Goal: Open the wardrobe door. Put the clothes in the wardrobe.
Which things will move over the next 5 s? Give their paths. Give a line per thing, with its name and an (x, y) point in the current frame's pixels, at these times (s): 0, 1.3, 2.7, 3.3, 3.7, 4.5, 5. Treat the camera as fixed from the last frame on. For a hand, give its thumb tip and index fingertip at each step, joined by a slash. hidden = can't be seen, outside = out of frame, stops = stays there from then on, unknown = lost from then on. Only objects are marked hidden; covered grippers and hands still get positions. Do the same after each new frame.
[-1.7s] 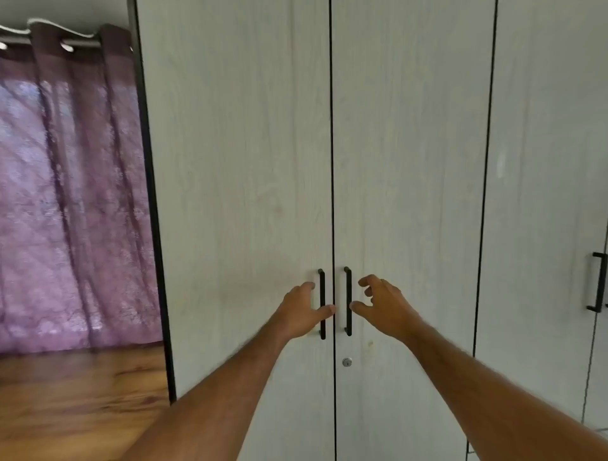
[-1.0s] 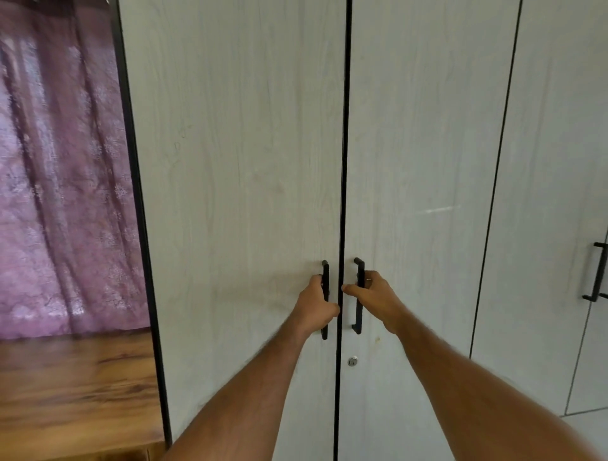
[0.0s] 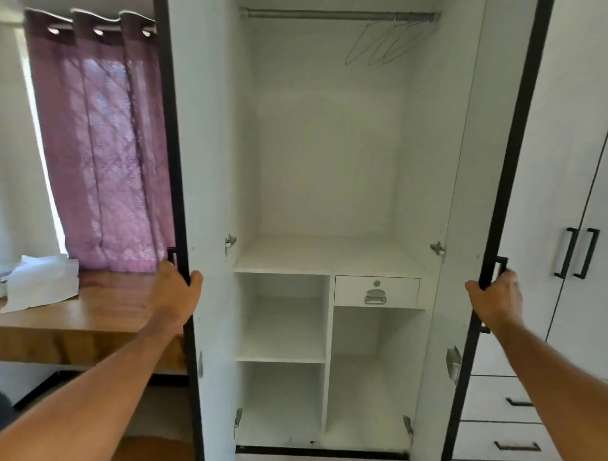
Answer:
left wardrobe door: (202, 228) (173, 302) stops
right wardrobe door: (472, 228) hidden hidden hidden (439, 275) stops
navy blue trousers: hidden outside outside outside (242, 308) (354, 166) (372, 186)
bunch of elephant-print and black clothes: hidden outside outside outside (308, 365) (352, 226) (386, 227)
left hand: (195, 275)/(174, 267) outside unknown
right hand: (473, 287)/(504, 274) (164, 456)/(179, 423) outside (150, 403)/(147, 398) (309, 313)/(306, 303) (383, 170)/(387, 155) (395, 197)/(397, 184)

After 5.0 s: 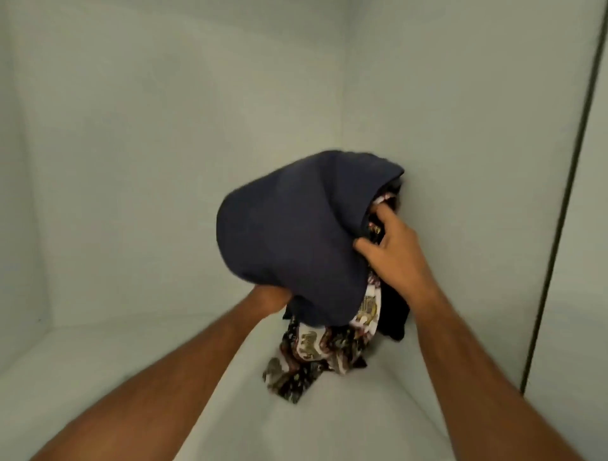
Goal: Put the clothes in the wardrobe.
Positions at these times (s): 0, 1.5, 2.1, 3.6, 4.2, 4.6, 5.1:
navy blue trousers: (299, 228) (238, 381) stops

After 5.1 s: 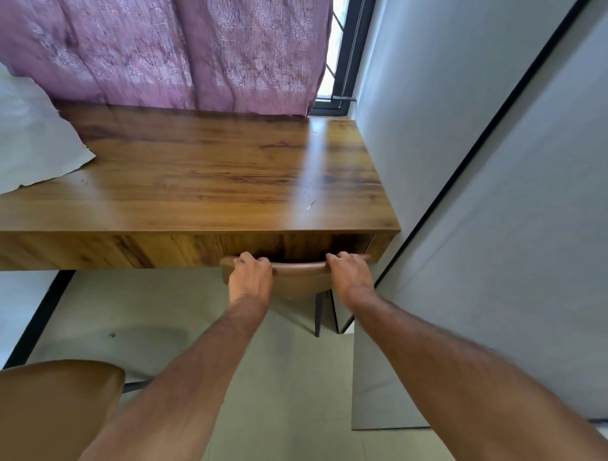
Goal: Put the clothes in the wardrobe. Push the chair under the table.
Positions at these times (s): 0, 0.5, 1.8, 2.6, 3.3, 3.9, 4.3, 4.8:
brown chair: (299, 276) (349, 304) hidden hidden hidden hidden hidden hidden
left hand: (258, 275)/(258, 263) (340, 292)/(337, 285) outside outside outside outside outside outside
right hand: (339, 272)/(329, 259) (332, 353)/(333, 349) outside outside outside outside outside outside

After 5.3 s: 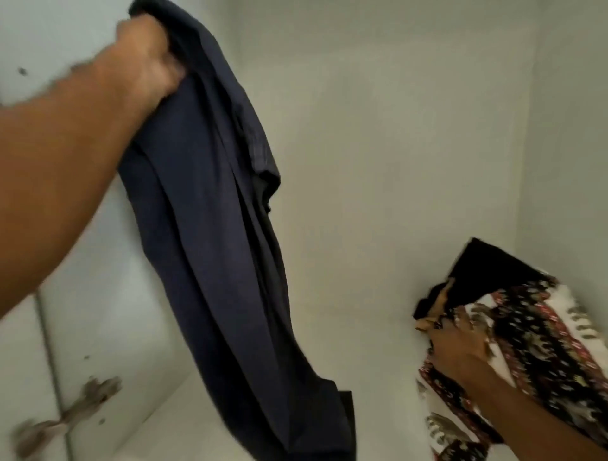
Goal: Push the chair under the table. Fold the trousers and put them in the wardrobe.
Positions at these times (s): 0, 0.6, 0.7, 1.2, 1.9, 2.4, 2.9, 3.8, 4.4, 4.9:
bunch of elephant-print and black clothes: (482, 369) (454, 380) stops

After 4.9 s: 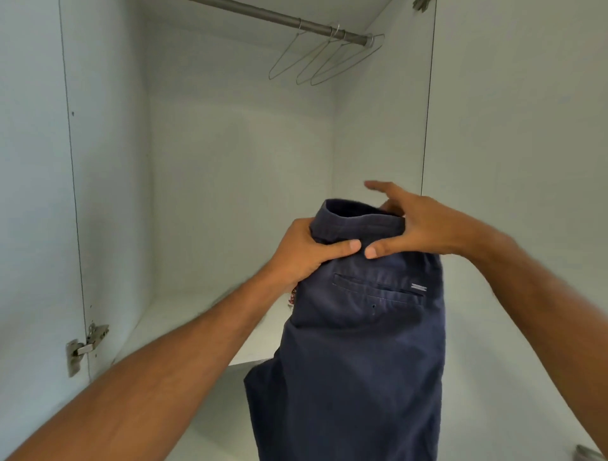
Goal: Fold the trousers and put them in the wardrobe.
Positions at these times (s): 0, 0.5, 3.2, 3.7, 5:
navy blue trousers: (361, 342) (346, 350) (280, 385) (285, 392) (255, 385)
left hand: (360, 247)/(354, 229) (259, 336)/(268, 372) (213, 301)/(221, 301) (206, 280)/(225, 287) (208, 240)/(181, 213)
right hand: (367, 253)/(359, 199) (357, 237)/(353, 227) (328, 283)/(316, 287) (325, 256)/(333, 256) (319, 263)/(320, 244)

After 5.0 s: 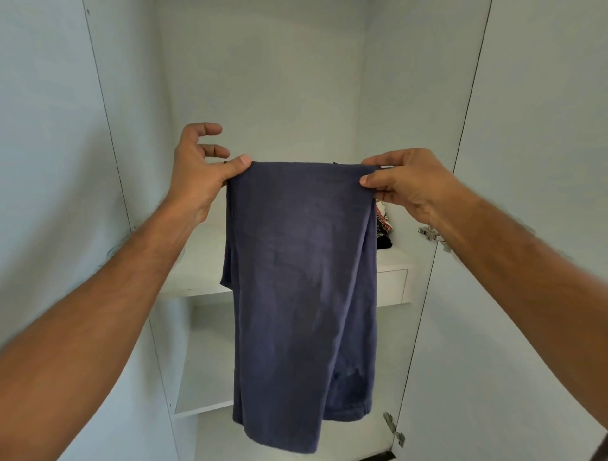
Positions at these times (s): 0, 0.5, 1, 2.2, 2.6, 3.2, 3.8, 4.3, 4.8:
navy blue trousers: (299, 295) (299, 281) (284, 292) (337, 302) (359, 254) (334, 241) (282, 248) (279, 250) (283, 257)
left hand: (249, 158)/(219, 130) (252, 163)/(234, 137) (247, 169)/(234, 146) (344, 301)/(324, 267) (312, 332)/(300, 322) (240, 223)/(237, 212) (212, 267)/(225, 258) (206, 275)/(222, 254) (299, 248)/(288, 237)
right hand: (362, 184)/(364, 164) (368, 178)/(365, 175) (358, 190)/(354, 183) (322, 164)/(329, 164) (376, 142)/(381, 128) (413, 159)/(414, 169) (355, 246)/(356, 247) (355, 255)/(358, 255) (352, 248)/(355, 250)

